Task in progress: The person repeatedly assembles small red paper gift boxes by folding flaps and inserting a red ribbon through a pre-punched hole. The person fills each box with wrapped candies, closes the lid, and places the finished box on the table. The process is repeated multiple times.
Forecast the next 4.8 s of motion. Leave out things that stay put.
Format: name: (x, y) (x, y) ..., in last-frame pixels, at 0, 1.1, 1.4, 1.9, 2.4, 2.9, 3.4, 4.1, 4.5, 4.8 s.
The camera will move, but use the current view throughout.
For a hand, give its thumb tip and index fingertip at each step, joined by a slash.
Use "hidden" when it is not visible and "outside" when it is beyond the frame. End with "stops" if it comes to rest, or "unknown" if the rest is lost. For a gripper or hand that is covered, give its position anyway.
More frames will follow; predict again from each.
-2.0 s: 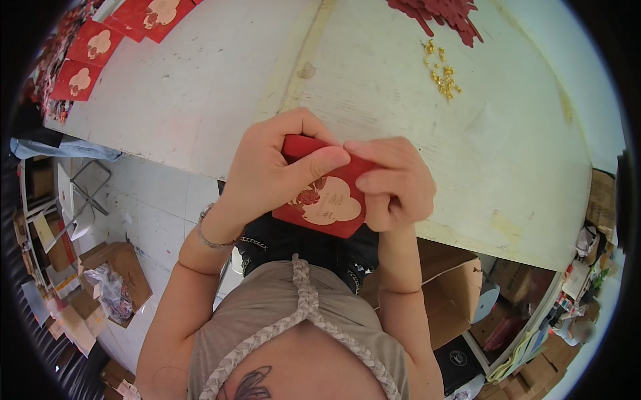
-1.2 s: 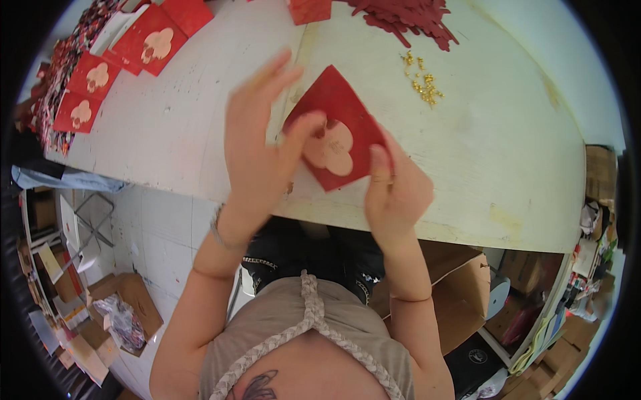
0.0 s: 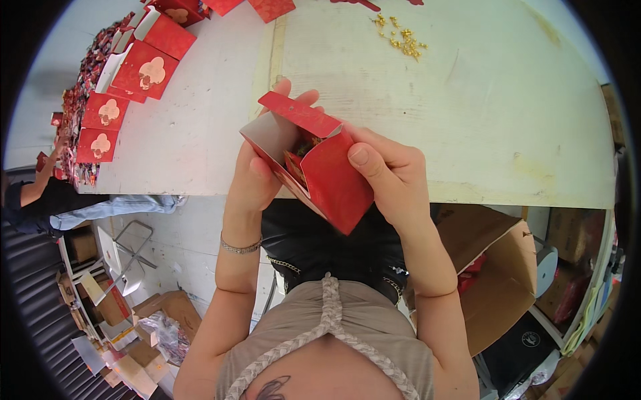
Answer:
red paper gift box with flower label: (316, 165) (320, 156) (327, 160) (325, 162) (325, 168) (330, 166) (311, 148) (300, 132) (307, 141) (310, 140)
left hand: (250, 160)/(290, 87) (307, 127)/(290, 109) (283, 115)/(293, 100) (295, 111)/(305, 100) (304, 114)/(306, 113) (311, 119)/(309, 111) (281, 114)/(272, 102) (260, 108)/(272, 90) (270, 110)/(271, 91) (276, 110)/(278, 92)
right hand: (350, 149)/(332, 125) (360, 127)/(364, 107) (366, 109)/(364, 110) (371, 109)/(367, 118) (347, 121)/(354, 121) (360, 120)/(369, 131) (333, 173)/(352, 151) (337, 169)/(343, 123) (353, 135)/(337, 122) (349, 123)/(338, 121)

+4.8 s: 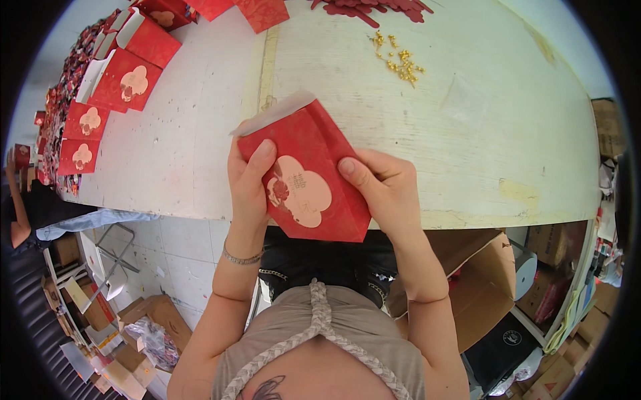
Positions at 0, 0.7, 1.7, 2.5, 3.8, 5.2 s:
red paper gift box with flower label: (303, 172) (317, 192) (326, 211) (308, 140) (311, 133) (294, 128)
left hand: (270, 140)/(270, 117) (297, 150)/(293, 129) (289, 155)/(302, 153) (262, 118)/(250, 82) (293, 127)/(296, 111) (294, 124)/(295, 110)
right hand: (343, 158)/(332, 152) (362, 166)/(356, 131) (355, 147)/(344, 140) (345, 146)/(347, 125) (322, 118)/(325, 112) (318, 141)/(312, 127)

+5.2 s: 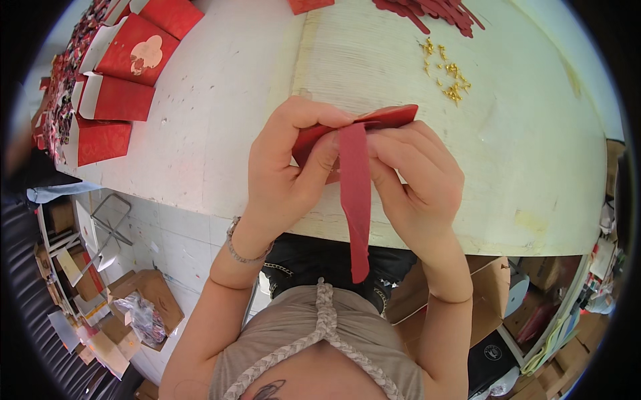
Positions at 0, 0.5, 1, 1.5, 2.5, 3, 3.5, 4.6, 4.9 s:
red paper gift box with flower label: (340, 140) (345, 143) (364, 133) (340, 158) (331, 154) (341, 150) (338, 147) (333, 144) (330, 147)
dark red ribbon strip: (356, 200) (370, 205) (348, 209) (364, 75) (321, 96) (301, 131) (301, 129) (310, 193) (314, 191)
small gold fastener pin: hidden hidden hidden (343, 149) (330, 164) (333, 151) (332, 150) hidden hidden
left hand: (342, 135)/(347, 119) (337, 137)/(344, 123) (332, 147)/(336, 145) (314, 118)/(312, 109) (302, 59)/(335, 35) (316, 117)/(324, 101) (319, 113)/(308, 98) (318, 183)/(323, 145) (320, 182)/(327, 158)
right hand: (364, 158)/(364, 144) (365, 160)/(368, 148) (366, 176)/(366, 158) (350, 156)/(364, 141) (340, 172)/(357, 156) (334, 170)/(355, 155) (334, 170)/(357, 152) (347, 184)/(354, 168) (347, 182)/(352, 172)

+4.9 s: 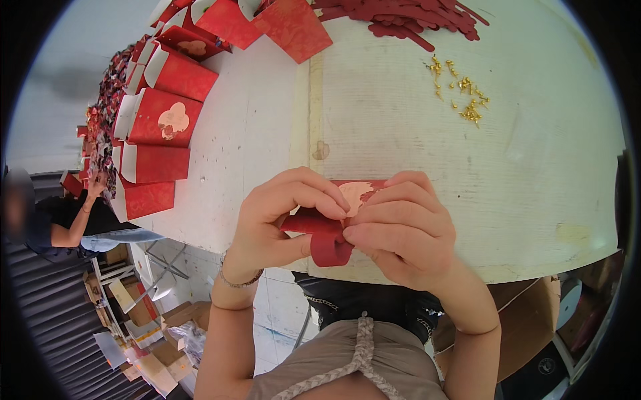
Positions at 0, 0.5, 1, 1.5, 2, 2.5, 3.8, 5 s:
red paper gift box with flower label: (340, 207) (355, 212) (381, 235) hidden hidden hidden hidden hidden
red paper gift box with flower label: (146, 198) (146, 198) (146, 198) (212, 212) (353, 234) (368, 241) (381, 215) (376, 218)
dark red ribbon strip: (329, 250) (336, 230) (393, 225) hidden hidden hidden hidden hidden
left hand: (336, 240)/(337, 219) (330, 224)/(333, 213) (342, 237)/(332, 214) (200, 253)/(188, 251) (296, 318)/(272, 202) (294, 305)/(303, 232) (356, 175)/(353, 150) (318, 172)/(335, 146)
right hand: (362, 236)/(360, 232) (359, 233)/(362, 224) (389, 232)/(402, 238) (477, 314)/(480, 293) (376, 267)/(410, 232) (378, 308)/(409, 262) (396, 197)/(405, 172) (422, 200)/(408, 160)

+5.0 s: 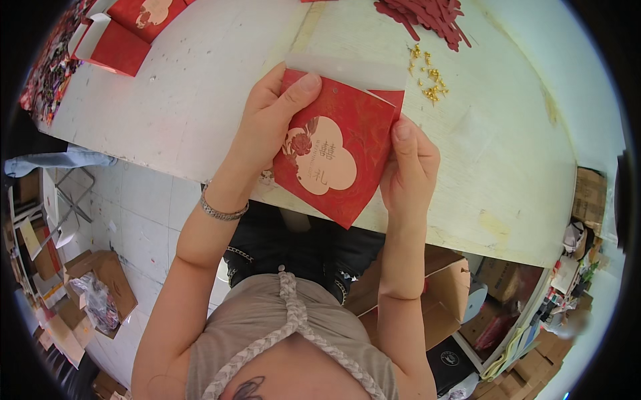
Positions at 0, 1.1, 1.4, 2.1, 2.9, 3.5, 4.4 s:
red paper gift box with flower label: (335, 145) (340, 141) (332, 157) (328, 152) (329, 169) (333, 53) (316, 81)
left hand: (311, 75)/(325, 66) (334, 90)/(343, 71) (332, 87)/(347, 77) (338, 113)/(343, 93) (315, 129)/(327, 140) (365, 154)/(337, 64) (302, 47)/(302, 46)
right hand: (396, 127)/(385, 99) (389, 112)/(387, 93) (389, 117)/(380, 108) (367, 126)/(371, 111) (369, 138)/(360, 115) (317, 113)/(331, 65) outside

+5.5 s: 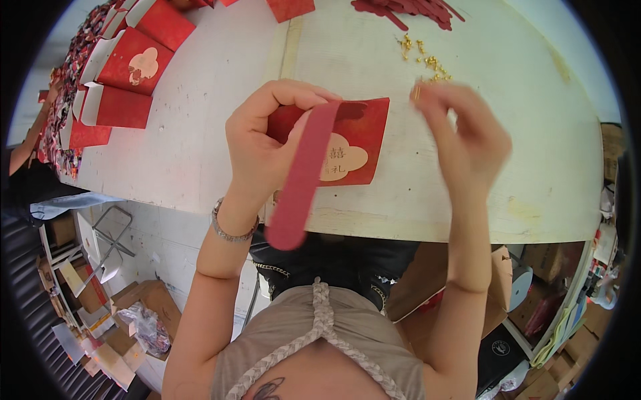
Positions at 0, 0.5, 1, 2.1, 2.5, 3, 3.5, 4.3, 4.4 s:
red paper gift box with flower label: (335, 142) (338, 150) (334, 149) (327, 152) (322, 149) (322, 151) (312, 156) (321, 154) (322, 154)
dark red ribbon strip: (304, 175) (310, 225) (282, 224) (288, 152) (284, 147) (285, 148) (295, 180) (296, 184) (296, 187)
small gold fastener pin: (416, 94) (377, 128) (335, 167) hidden hidden hidden hidden hidden hidden
left hand: (324, 116)/(321, 106) (328, 152)/(323, 140) (325, 165)/(318, 156) (288, 127)/(302, 120) (297, 119)/(290, 124) (297, 120)/(293, 125) (310, 180)/(318, 148) (309, 179)/(306, 162) (314, 185)/(304, 165)
right hand: (412, 104)/(411, 92) (353, 167)/(347, 155) (335, 174)/(350, 160) (331, 174)/(342, 173) (327, 173)/(340, 168) (326, 175)/(338, 169) (332, 176)/(335, 169) stops

